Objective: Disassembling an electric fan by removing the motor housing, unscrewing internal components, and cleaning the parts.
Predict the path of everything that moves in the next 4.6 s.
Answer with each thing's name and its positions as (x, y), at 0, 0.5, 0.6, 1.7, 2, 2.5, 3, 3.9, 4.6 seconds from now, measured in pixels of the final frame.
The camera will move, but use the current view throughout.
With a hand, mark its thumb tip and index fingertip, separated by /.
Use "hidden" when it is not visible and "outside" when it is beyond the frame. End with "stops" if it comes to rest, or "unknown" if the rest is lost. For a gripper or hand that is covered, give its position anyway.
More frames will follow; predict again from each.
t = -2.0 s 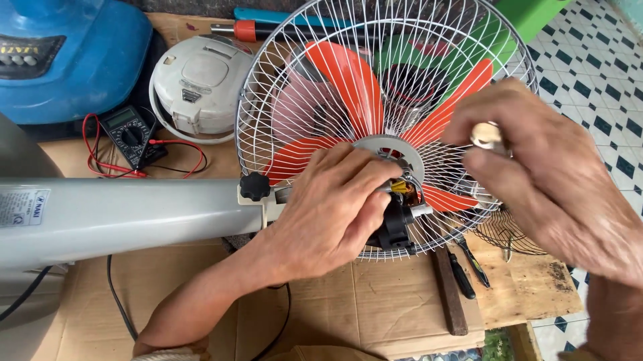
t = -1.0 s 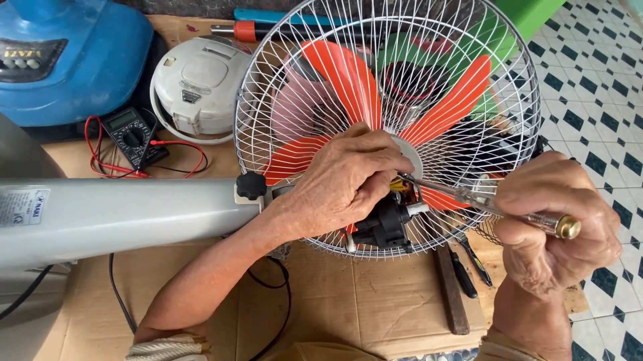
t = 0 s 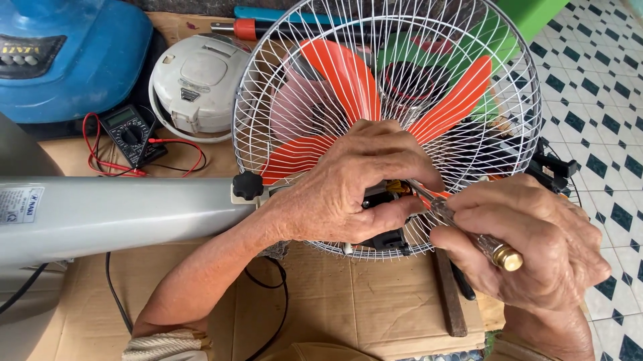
clear-handled screwdriver with brass cap: (463, 225) (459, 232) (467, 233) (449, 227) (446, 226) (446, 227) (441, 228) (440, 234) (445, 246)
left hand: (429, 210)/(440, 187) (440, 235)/(440, 196) (441, 240)/(443, 201) (449, 224)/(433, 199) (447, 221)/(434, 198) (443, 220)/(431, 198) (443, 221)/(429, 199) (438, 219)/(426, 200) (433, 234)/(438, 208)
right hand: (430, 226)/(465, 213) (430, 240)/(447, 217) (436, 241)/(454, 223) (413, 241)/(434, 242) (438, 231)/(432, 236) (434, 238)/(424, 236) (440, 253)/(419, 237) (446, 263)/(413, 241) (434, 264)/(409, 247)

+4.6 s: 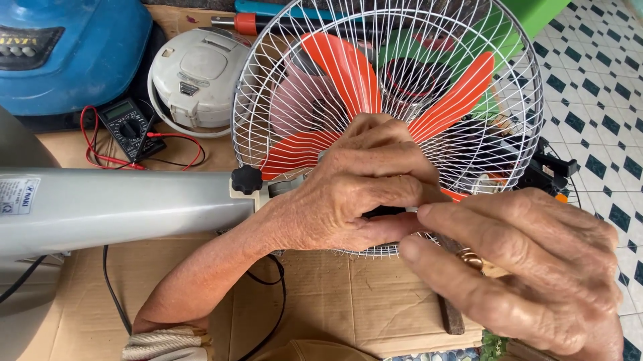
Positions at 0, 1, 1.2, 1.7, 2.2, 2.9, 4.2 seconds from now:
clear-handled screwdriver with brass cap: (447, 243) (436, 237) (442, 233) (430, 223) stops
left hand: (434, 230)/(440, 205) (435, 222)/(426, 201) (440, 228)/(433, 208) (440, 242)/(425, 204) (432, 233)/(439, 202) (427, 234)/(443, 203) (429, 232)/(445, 199)
right hand: (436, 260)/(410, 243) (397, 251)/(427, 254) (393, 264)/(446, 252) (399, 246)/(429, 234) (420, 250)/(425, 232) (414, 256)/(424, 234) (439, 277)/(415, 226)

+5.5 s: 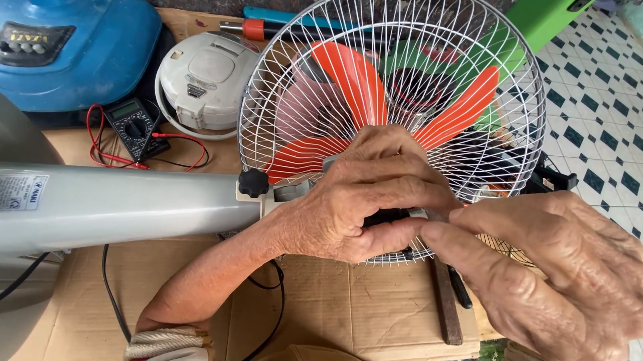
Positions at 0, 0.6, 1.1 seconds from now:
right hand: (462, 246)/(431, 227) (438, 235)/(418, 226) (418, 250)/(443, 216)

